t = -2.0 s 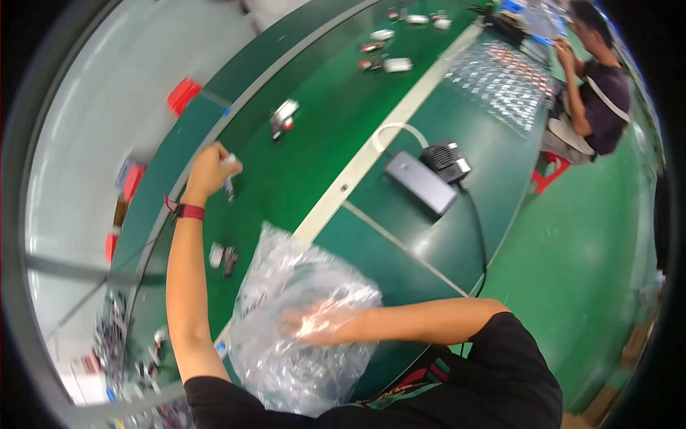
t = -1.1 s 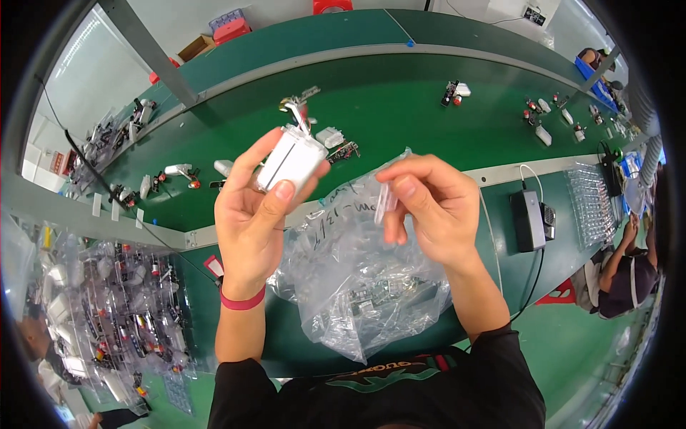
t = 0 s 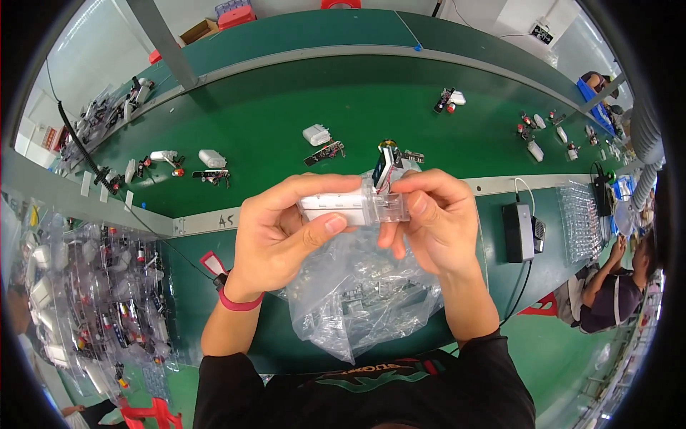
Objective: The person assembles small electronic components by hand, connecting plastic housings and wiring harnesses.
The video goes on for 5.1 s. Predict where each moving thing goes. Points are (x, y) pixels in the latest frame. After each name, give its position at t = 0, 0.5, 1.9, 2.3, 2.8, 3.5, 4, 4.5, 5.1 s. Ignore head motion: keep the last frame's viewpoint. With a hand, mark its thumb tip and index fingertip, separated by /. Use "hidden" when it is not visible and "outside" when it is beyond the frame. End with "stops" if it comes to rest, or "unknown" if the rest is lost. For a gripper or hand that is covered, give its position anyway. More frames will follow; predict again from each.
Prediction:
white housing with wired circuit board: (334, 206) (325, 213) (323, 109) stops
white housing with wired circuit board: (458, 98) (458, 98) (432, 94) (397, 67) (253, 148) (283, 189) (295, 195) (292, 200) (300, 214)
clear plastic cap: hidden hidden hidden hidden hidden (334, 194) (343, 202) (341, 211) (348, 222)
clear plastic bag of parts: (362, 281) (362, 281) (373, 249) (365, 256) (345, 285) stops
left hand: (336, 218)/(348, 178) (335, 223)/(346, 187) (430, 98)/(439, 86) (397, 77)/(396, 54) (229, 132)/(245, 119) (251, 191)/(262, 158) (261, 196)/(274, 159) (263, 202)/(271, 160) (272, 228)/(274, 197)
right hand: (418, 194)/(392, 186) (404, 194)/(368, 238) (354, 259)/(353, 241) (357, 275)/(351, 253) (370, 357)/(348, 353) (362, 189)/(342, 175) (365, 193)/(337, 185) (365, 204)/(340, 238) (373, 211)/(341, 245)

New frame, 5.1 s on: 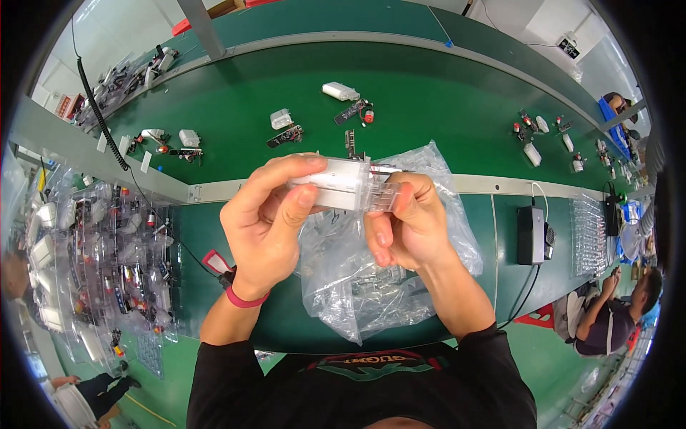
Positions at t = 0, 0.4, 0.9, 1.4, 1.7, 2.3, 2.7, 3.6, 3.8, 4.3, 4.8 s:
white housing with wired circuit board: (332, 182) (348, 157) (400, 75) (400, 82) (363, 83) stops
white housing with wired circuit board: (532, 153) (532, 153) (532, 153) (532, 153) (532, 153) (499, 151) (404, 111) (351, 163) (355, 172) (355, 175) (347, 191)
clear plastic cap: (382, 194) (399, 158) (430, 85) (420, 90) hidden hidden hidden hidden hidden hidden hidden
clear plastic cap: hidden hidden hidden hidden hidden hidden hidden (422, 155) (416, 162) (410, 172) (400, 199)
clear plastic bag of parts: (373, 263) (373, 263) (382, 238) (386, 236) (383, 239) (371, 248) (381, 257) stops
left hand: (306, 191)/(311, 160) (320, 158)/(326, 128) (401, 73)/(404, 63) (404, 75)/(407, 73) (416, 72)/(412, 62) (500, 147)/(514, 143) (407, 106)/(411, 97) (356, 178)/(351, 128) (362, 188)/(364, 141) (368, 190)/(371, 144) (372, 212)/(373, 172)
right hand: (408, 186)/(372, 217) (427, 150)/(388, 184) (390, 251)/(391, 244) (384, 224)/(396, 194) (384, 232)/(387, 218) (369, 256)/(365, 240) (392, 303)/(373, 294) (427, 180)/(430, 145) (427, 186)/(432, 139) (419, 196)/(421, 148) (429, 190)/(388, 249)

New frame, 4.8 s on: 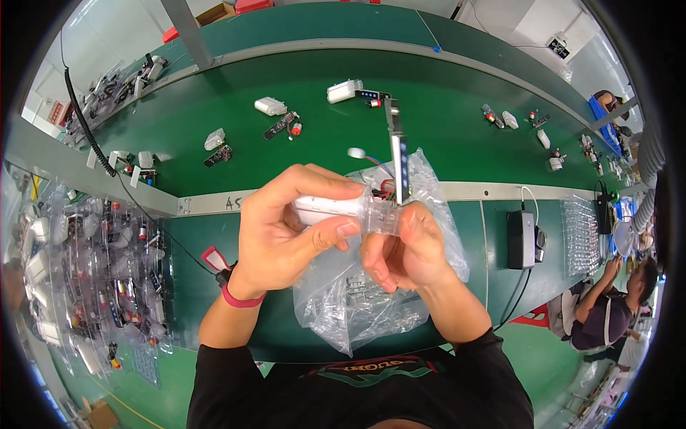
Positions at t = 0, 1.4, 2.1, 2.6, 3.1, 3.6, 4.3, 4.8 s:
white housing with wired circuit board: (330, 209) (383, 118) stops
white housing with wired circuit board: (509, 120) (509, 120) (497, 104) (298, 134) (284, 181) (301, 193) (308, 192) (311, 196)
clear plastic cap: hidden hidden hidden hidden (375, 198) (358, 195) (367, 189) (359, 192)
clear plastic bag of parts: (373, 273) (363, 250) (389, 251) (364, 268) stops
left hand: (354, 232)/(355, 192) (433, 97)/(428, 85) (488, 113)/(492, 94) (289, 106)/(307, 111) (298, 180)/(294, 151) (329, 202)/(315, 171) (337, 202)/(320, 168) (341, 205)/(323, 175)
right hand: (412, 208)/(373, 266) (347, 255)/(344, 227) (366, 260)/(364, 240) (381, 292)/(368, 283) (395, 209)/(369, 192) (389, 183)/(360, 180) (399, 174)/(380, 198) (390, 174)/(377, 198)

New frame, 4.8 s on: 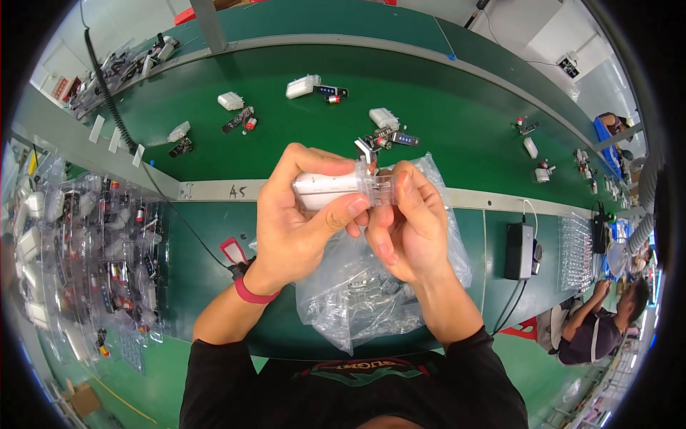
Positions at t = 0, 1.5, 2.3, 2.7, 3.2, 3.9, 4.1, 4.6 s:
white housing with wired circuit board: (330, 189) (382, 105) stops
white housing with wired circuit board: (530, 147) (504, 124) (388, 101) (281, 123) (277, 141) (311, 171) (288, 142) (241, 131)
clear plastic bag of parts: (367, 279) (397, 228) (386, 240) (367, 263) stops
left hand: (363, 200)/(346, 169) (508, 136)/(520, 137) (398, 105)/(399, 76) (270, 135)/(262, 107) (293, 152)/(262, 116) (333, 184)/(317, 143) (305, 148)/(296, 116) (239, 131)/(237, 101)
right hand: (413, 174)/(397, 197) (346, 276)/(342, 255) (358, 267)/(354, 255) (379, 291)/(367, 281) (393, 231)/(388, 172) (407, 188)/(403, 168) (479, 158)/(472, 140) (379, 189)/(375, 167)

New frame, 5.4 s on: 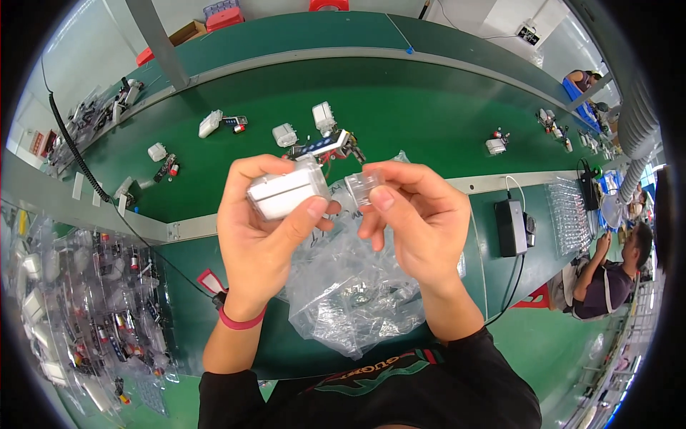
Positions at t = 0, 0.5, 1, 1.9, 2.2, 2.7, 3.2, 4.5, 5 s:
white housing with wired circuit board: (288, 192) (290, 201) (306, 212) (317, 198) (332, 138) (354, 112) stops
white housing with wired circuit board: (495, 146) (495, 146) (495, 146) (495, 146) (495, 146) (495, 146) (452, 138) (283, 170) (306, 193)
clear plastic cap: (363, 187) (341, 194) (366, 216) (366, 191) (381, 139) hidden hidden hidden hidden
clear plastic bag of parts: (359, 279) (359, 279) (359, 279) (359, 279) (359, 279) (362, 257) (377, 264) (357, 272) (357, 272)
left hand: (315, 199)/(287, 165) (329, 215)/(293, 182) (344, 239)/(309, 196) (340, 210)/(328, 178) (345, 125)/(352, 118) (387, 92)/(381, 81) (466, 146)/(471, 134) (279, 180)/(274, 139) (314, 205)/(319, 173)
right hand: (379, 196)/(370, 167) (362, 202)/(350, 179) (402, 193)/(355, 259) (393, 169)/(357, 226) (411, 292)/(401, 307) (359, 261)/(362, 226) (376, 237)/(387, 213) (384, 204)/(375, 172) (380, 204)/(378, 157)

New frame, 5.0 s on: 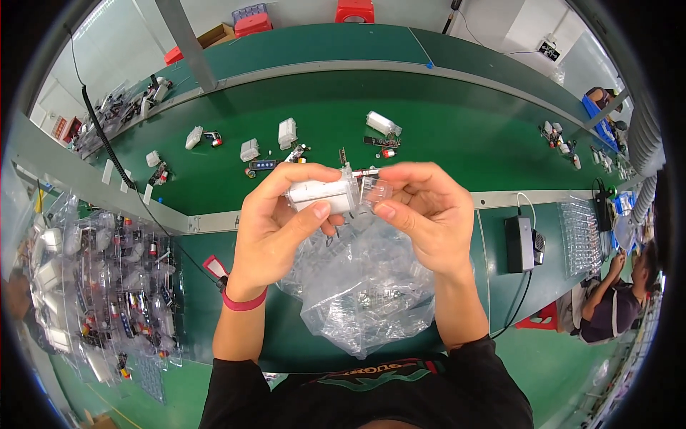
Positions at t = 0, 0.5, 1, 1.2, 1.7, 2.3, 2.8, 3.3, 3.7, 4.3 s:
white housing with wired circuit board: (322, 195) (320, 197) (319, 198) (314, 178) (351, 190) (351, 199) (351, 208) (355, 207) (387, 120) (412, 130)
clear plastic cap: (375, 191) (369, 203) (371, 188) (384, 181) (382, 191) (383, 206) (383, 217) (383, 215) (393, 126) hidden
clear plastic bag of parts: (362, 279) (362, 279) (362, 279) (362, 279) (362, 279) (362, 279) (362, 279) (362, 279) (370, 254) (351, 253)
left hand: (325, 204)/(331, 177) (326, 213)/(332, 184) (321, 200)/(327, 176) (307, 170)/(321, 166) (336, 191)/(345, 172) (346, 204)/(351, 181) (354, 217)/(358, 193) (357, 213)/(364, 193) (380, 113)/(382, 112) (398, 175)/(406, 153)
right hand: (384, 208)/(384, 165) (384, 205)/(373, 197) (398, 179)/(377, 188) (405, 184)/(381, 185) (406, 187)/(385, 194) (404, 203)/(380, 211) (403, 209)/(374, 232) (398, 213)/(368, 236) (376, 311)/(371, 297) (364, 274)/(360, 245)

